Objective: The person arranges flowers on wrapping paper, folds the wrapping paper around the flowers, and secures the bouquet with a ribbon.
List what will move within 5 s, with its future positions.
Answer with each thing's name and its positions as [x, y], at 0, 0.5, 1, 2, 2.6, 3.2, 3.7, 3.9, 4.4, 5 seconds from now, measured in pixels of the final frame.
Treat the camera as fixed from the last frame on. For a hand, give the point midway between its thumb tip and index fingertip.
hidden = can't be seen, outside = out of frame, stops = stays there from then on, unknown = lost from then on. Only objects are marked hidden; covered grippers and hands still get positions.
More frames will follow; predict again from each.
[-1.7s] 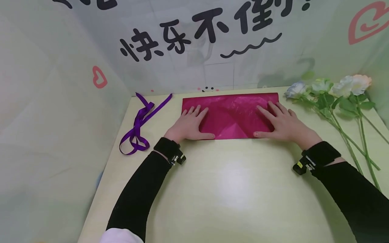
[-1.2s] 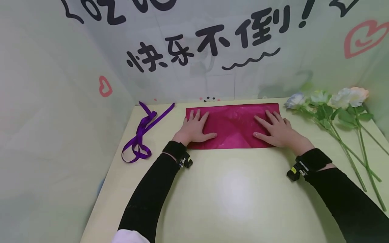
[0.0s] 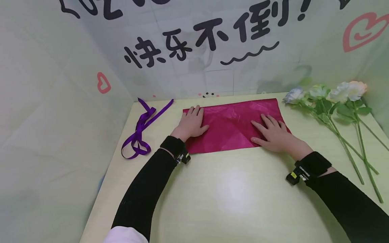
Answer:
magenta and maroon wrapping paper: [234, 126] [236, 133] [249, 151] [251, 162] [253, 161] [247, 159] [248, 159] [248, 161] [257, 169] [248, 172]
left hand: [203, 118] [198, 124] [210, 155] [228, 153] [226, 149] [219, 150] [219, 150] [220, 150] [223, 146] [224, 140]
right hand: [247, 131] [251, 130] [255, 137] [240, 152] [251, 136] [261, 133] [261, 143] [264, 148] [255, 140] [231, 151]

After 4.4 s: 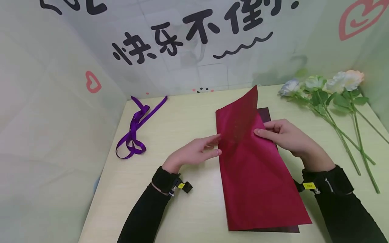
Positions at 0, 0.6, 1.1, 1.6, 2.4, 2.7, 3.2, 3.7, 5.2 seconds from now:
magenta and maroon wrapping paper: [252, 165] [243, 169] [233, 168] [243, 166] [243, 155] [242, 154] [240, 157] [237, 163] [245, 172]
left hand: [218, 143] [218, 137] [200, 136] [186, 142] [181, 140] [181, 139] [192, 135] [200, 155] [202, 160]
right hand: [249, 136] [225, 148] [224, 155] [243, 146] [247, 141] [251, 144] [247, 148] [257, 159] [259, 165]

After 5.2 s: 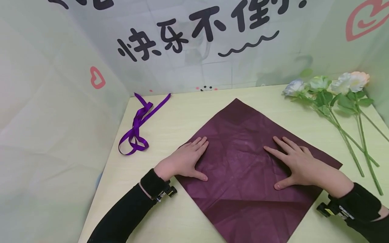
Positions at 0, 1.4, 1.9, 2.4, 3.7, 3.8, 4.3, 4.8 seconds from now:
pale green rose: [334, 117] [334, 117] [334, 117] [332, 117] [253, 117] [246, 118] [239, 121] [239, 122]
right hand: [263, 164] [263, 160] [318, 117] [328, 122] [247, 114] [240, 116] [234, 123] [234, 123]

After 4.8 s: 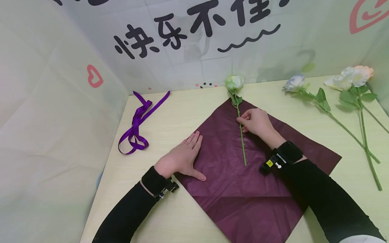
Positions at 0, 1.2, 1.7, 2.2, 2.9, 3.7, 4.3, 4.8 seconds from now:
lavender-blue rose: [329, 114] [329, 114] [329, 114] [329, 114] [329, 116] [289, 105] [248, 114] [245, 118]
right hand: [235, 121] [235, 124] [241, 123] [315, 109] [322, 116] [281, 104] [243, 113] [240, 116]

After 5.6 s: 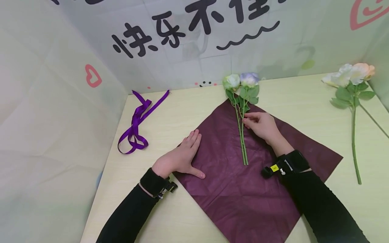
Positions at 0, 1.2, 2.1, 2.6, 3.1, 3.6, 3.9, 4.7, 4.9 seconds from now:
peach rose: [354, 117] [354, 116] [334, 101] [322, 91] [274, 102] [237, 119] [235, 122] [238, 125] [237, 125]
right hand: [239, 118] [343, 107] unknown

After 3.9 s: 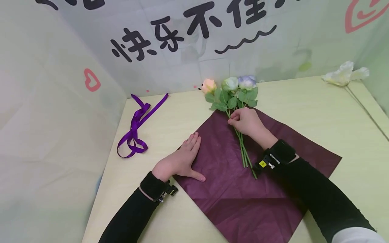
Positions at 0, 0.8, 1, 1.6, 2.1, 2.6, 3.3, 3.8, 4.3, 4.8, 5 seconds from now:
white flower with thin stem: [362, 105] [362, 105] [362, 105] [362, 105] [362, 105] [362, 104] [329, 97] [263, 98] [239, 107] [239, 111] [238, 112]
right hand: [225, 120] [231, 124] [231, 124] [250, 115] [321, 99] [353, 103] [316, 99] [255, 101] [233, 110] [233, 113] [232, 114]

